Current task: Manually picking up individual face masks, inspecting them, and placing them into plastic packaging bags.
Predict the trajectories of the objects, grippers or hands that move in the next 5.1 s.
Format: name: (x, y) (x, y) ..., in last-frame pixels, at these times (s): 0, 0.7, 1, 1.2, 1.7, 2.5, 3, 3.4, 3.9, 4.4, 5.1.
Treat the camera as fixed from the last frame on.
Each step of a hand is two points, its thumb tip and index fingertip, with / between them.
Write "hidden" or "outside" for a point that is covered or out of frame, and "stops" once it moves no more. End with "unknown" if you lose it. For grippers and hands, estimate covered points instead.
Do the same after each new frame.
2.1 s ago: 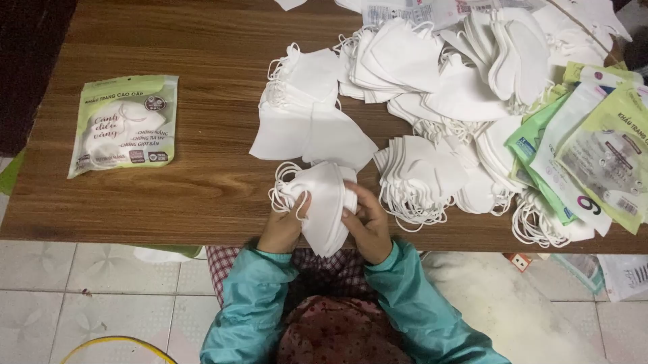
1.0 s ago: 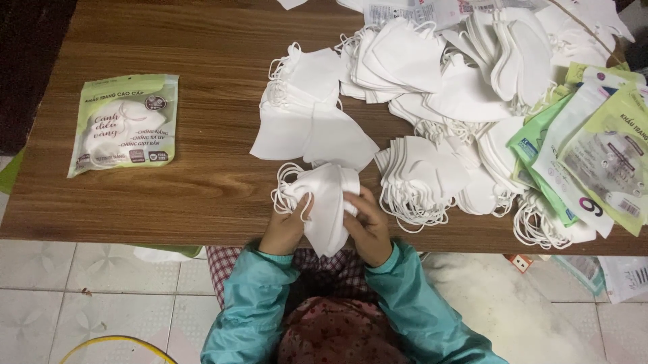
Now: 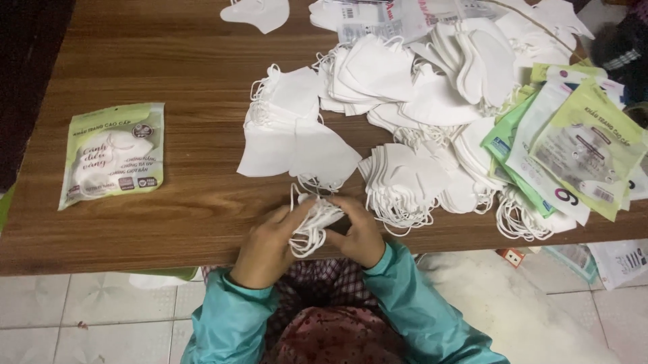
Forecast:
stack of white face masks: (316, 222) (312, 210) (275, 198) (257, 195) (254, 200) (103, 262) (328, 228) (344, 216) (305, 230) (305, 237) (290, 224)
green plastic mask bag: (587, 150) (587, 150) (587, 150) (587, 139) (585, 143) (264, 192) (255, 194) (253, 199) (241, 203) (247, 210) (297, 227)
left hand: (303, 241)/(314, 203) (296, 233)/(284, 211) (285, 223)/(272, 215) (273, 216)/(259, 201) (270, 218)/(265, 209) (159, 268)/(145, 256) (311, 269)/(309, 244) (296, 210)/(288, 193) (265, 220)/(270, 213) (286, 229)/(288, 215) (337, 270)/(337, 249)
right hand: (317, 233)/(327, 198) (332, 220)/(339, 188) (484, 197)/(466, 182) (594, 209)/(610, 182) (641, 218)/(636, 219) (222, 230)/(218, 204) (349, 234)/(349, 200) (358, 222)/(366, 183) (310, 223)/(309, 211) (306, 225)/(303, 224) (311, 228)/(308, 220)

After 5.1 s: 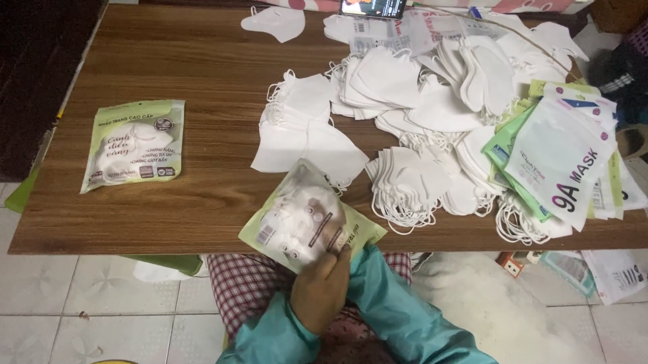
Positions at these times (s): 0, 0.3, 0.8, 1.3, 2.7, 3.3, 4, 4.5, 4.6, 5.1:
stack of white face masks: (302, 220) (298, 253) (185, 212) (155, 132) stops
green plastic mask bag: (309, 222) (309, 248) (204, 202) (163, 134) stops
bunch of white face masks: (338, 156) (338, 156) (338, 156) (338, 156) (314, 215) (300, 220) (304, 213) (298, 219) (295, 219) (305, 224)
left hand: (346, 266)/(347, 246) (265, 246)/(226, 212) (196, 234)/(192, 230) (161, 169)/(172, 147) (290, 205)/(289, 190) (256, 204)/(264, 200) (268, 206)/(275, 199) (274, 204)/(277, 199) (274, 203)/(277, 198) (274, 206)/(283, 199)
right hand: (320, 227)/(317, 219) (326, 224)/(323, 215) (316, 221)/(313, 210) (307, 235)/(306, 223) (322, 204)/(324, 200) (326, 206)/(331, 184) (353, 175)/(361, 163) (338, 188)/(346, 179) (344, 197)/(353, 189) (310, 214)/(317, 208)

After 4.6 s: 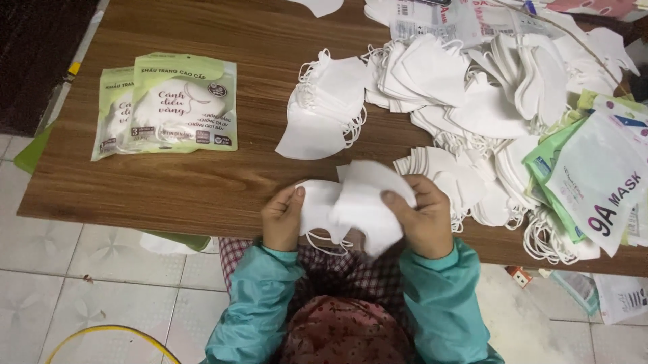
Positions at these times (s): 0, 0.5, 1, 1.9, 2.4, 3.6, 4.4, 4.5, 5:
bunch of white face masks: (319, 208) (329, 215) (328, 216) (332, 219) (328, 218) stops
white face mask: (310, 136) (310, 136) (310, 136) (310, 136) (310, 136) (378, 159) (327, 215) (327, 217) hidden
left hand: (299, 190)/(302, 184) (299, 193)/(307, 186) (288, 198)/(294, 192) (304, 194)/(310, 190) (314, 208)/(314, 193) (303, 200)/(308, 196) (303, 196)/(308, 188) (310, 199)/(312, 190) (304, 196)/(308, 187)
right hand: (381, 194)/(390, 186) (336, 205)/(343, 200) (363, 186)/(370, 166) (336, 210)/(339, 205) (327, 206)/(333, 203) (398, 155)/(404, 137) (340, 201)/(344, 208) (338, 202)/(342, 206) (315, 116)/(334, 86)

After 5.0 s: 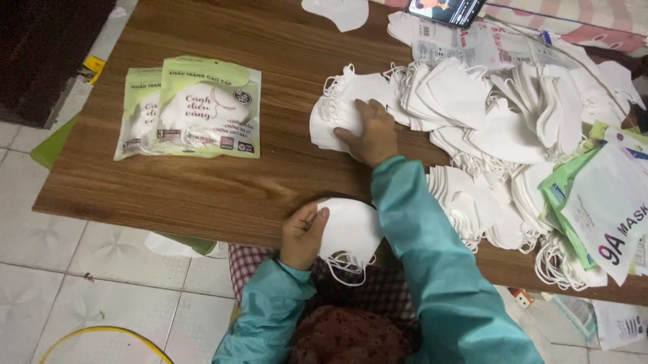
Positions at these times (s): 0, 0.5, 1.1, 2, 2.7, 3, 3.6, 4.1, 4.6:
small pile of white face masks: (347, 109) (376, 154) (380, 152) (398, 161) stops
right hand: (336, 132)/(357, 104) (392, 154)/(386, 148) (386, 146)/(403, 115) (447, 142)/(441, 136) (388, 217)/(381, 219) (377, 217)/(385, 211) (396, 171)/(422, 142) (394, 209)/(398, 200) (368, 223)/(369, 217)

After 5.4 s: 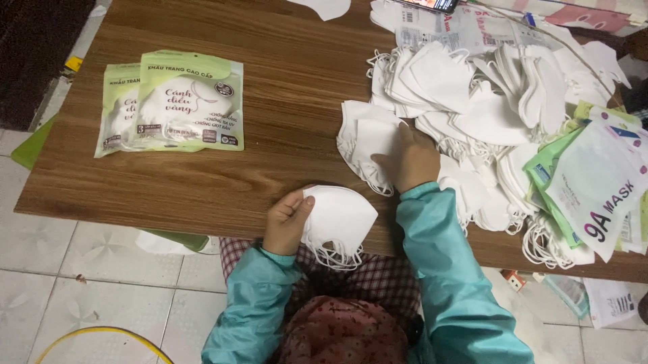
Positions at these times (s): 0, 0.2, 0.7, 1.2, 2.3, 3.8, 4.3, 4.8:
small pile of white face masks: (372, 144) (372, 144) (372, 144) (372, 144) (372, 144) (376, 143) (392, 121) (475, 167)
right hand: (376, 159)/(403, 126) (375, 160)/(403, 127) (378, 188)/(391, 175) (344, 218)/(353, 208) (384, 161)/(407, 130) (373, 148)/(376, 137) (408, 142)/(405, 127) (460, 201)/(468, 182)

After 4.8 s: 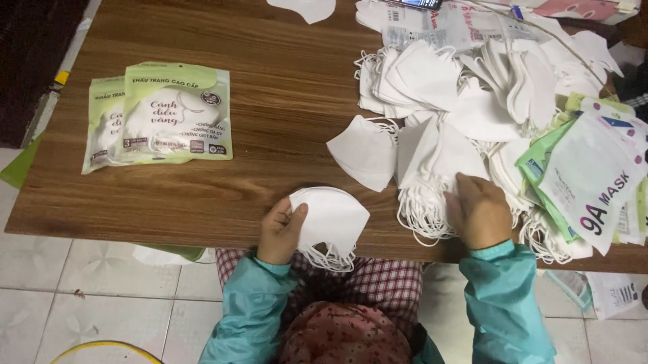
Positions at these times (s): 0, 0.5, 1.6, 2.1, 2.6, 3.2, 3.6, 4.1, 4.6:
white face mask: (363, 153) (360, 148) (448, 158) (445, 148) (404, 143) (363, 209) (387, 188) (333, 230) (328, 224)
right hand: (451, 196)/(458, 177) (351, 184)/(353, 158) (452, 160)/(446, 147) (439, 136)/(429, 117) (433, 131)/(432, 121) (381, 187)/(368, 173) (401, 205)/(395, 190) (329, 206)/(327, 205) (325, 200)/(326, 200)

